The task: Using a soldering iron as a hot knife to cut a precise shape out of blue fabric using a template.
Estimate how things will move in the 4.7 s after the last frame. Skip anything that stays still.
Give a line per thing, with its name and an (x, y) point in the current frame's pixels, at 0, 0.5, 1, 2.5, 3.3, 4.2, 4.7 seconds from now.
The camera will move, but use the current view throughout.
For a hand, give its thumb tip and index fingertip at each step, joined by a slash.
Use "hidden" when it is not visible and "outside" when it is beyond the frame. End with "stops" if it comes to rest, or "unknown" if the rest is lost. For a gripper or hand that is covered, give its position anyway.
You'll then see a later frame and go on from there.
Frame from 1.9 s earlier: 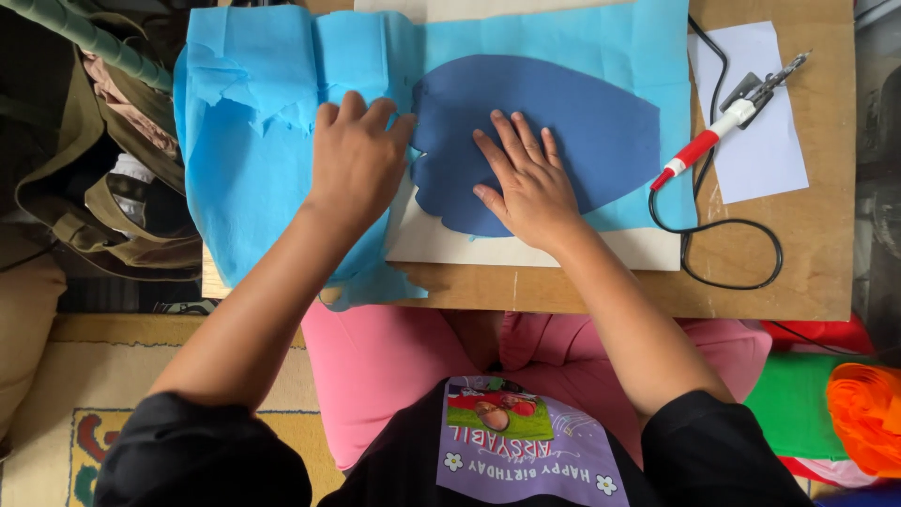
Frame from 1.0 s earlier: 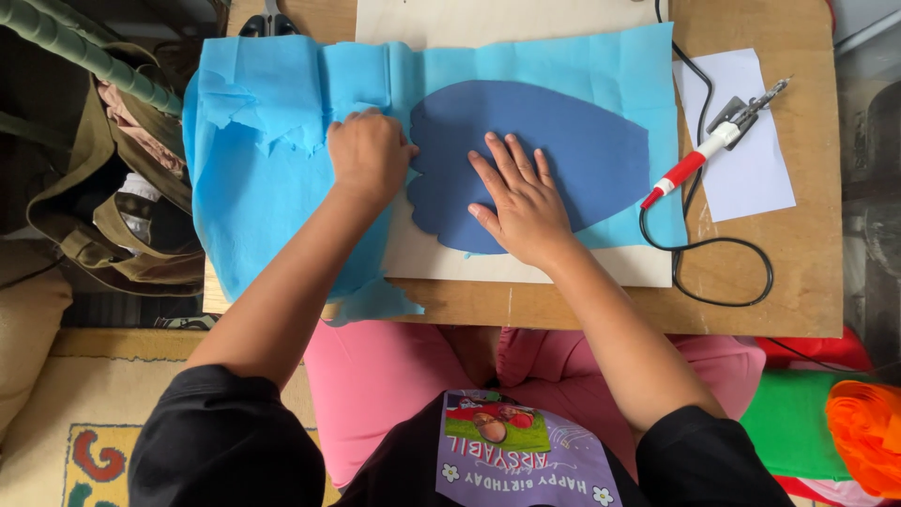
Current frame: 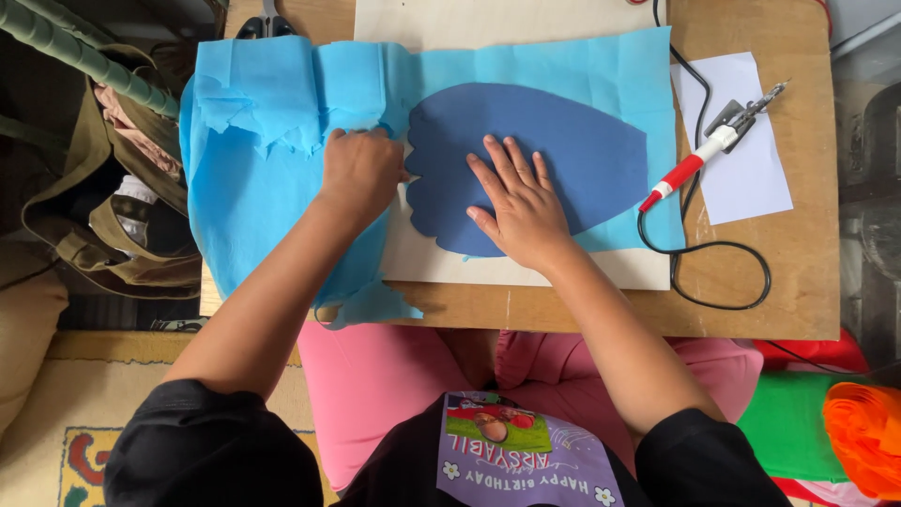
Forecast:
red and white soldering iron: (707, 149) (707, 149) (707, 149) (707, 149) (707, 149) (733, 170) (662, 302)
small light blue fabric scrap: (466, 258) (466, 258) (471, 259) (529, 310) stops
left hand: (396, 175)/(389, 171) (398, 94)/(404, 67) (456, 232)/(477, 172) (463, 243)/(482, 173) (477, 232)/(480, 177) (497, 239)/(480, 179) (472, 228)/(486, 173)
right hand: (471, 211)/(471, 159) (471, 209)/(472, 160) (461, 267)/(468, 254) (481, 253)/(485, 245) (534, 246)/(530, 234) (727, 168)/(741, 163) (657, 312)/(678, 292)

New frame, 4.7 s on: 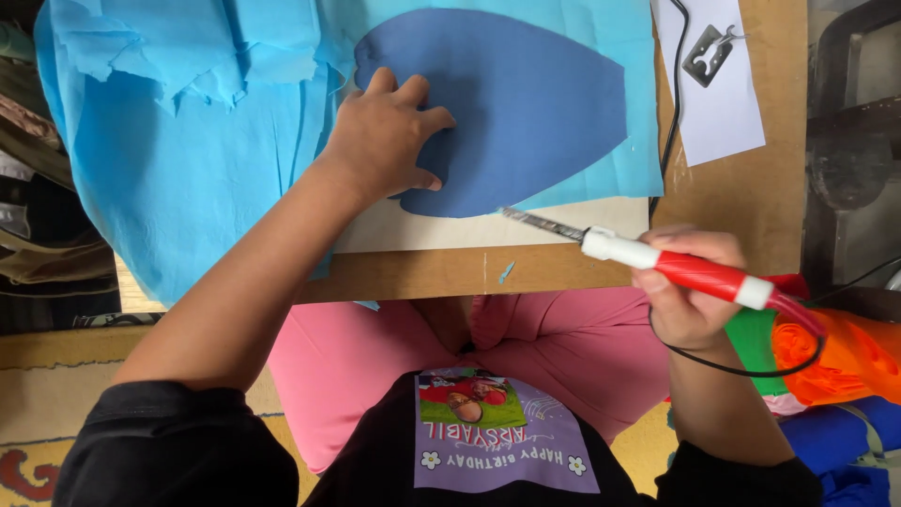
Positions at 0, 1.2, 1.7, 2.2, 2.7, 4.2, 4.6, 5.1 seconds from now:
red and white soldering iron: (650, 258) (568, 269) (575, 279) (523, 279) (498, 273) outside outside (728, 77)
left hand: (437, 187)/(449, 121) (447, 200)/(443, 124) (447, 199)/(445, 123) (425, 185)/(444, 124) (408, 172)/(448, 122) (452, 180)/(411, 75) (451, 173)/(452, 67) (455, 168)/(454, 72)
right hand: (650, 271)/(671, 248) (566, 283)/(582, 256) (573, 291)/(587, 270) (524, 289)/(533, 270) (499, 282)/(510, 263) outside outside (725, 95)/(718, 88)

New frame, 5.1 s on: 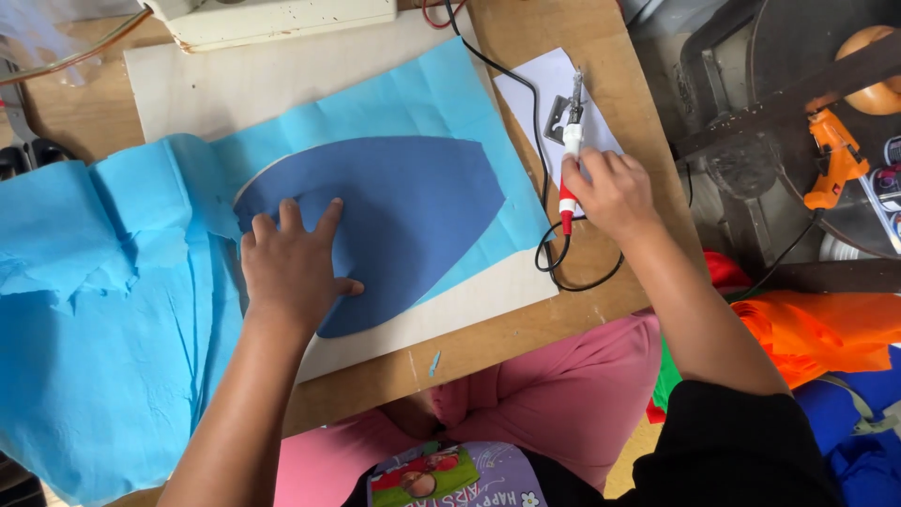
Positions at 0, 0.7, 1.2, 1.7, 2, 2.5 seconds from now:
red and white soldering iron: (572, 152) (583, 159) (586, 169) stops
left hand: (356, 289)/(332, 207) (356, 291)/(333, 208) (373, 292)/(336, 208) (380, 293)/(337, 211) (367, 306)/(335, 220) (364, 302)/(352, 214)
right hand: (576, 166)/(569, 160) (594, 170)/(574, 162) (517, 269)/(501, 259) (510, 271)/(511, 260) (516, 173)/(494, 154) (437, 137)/(430, 113)

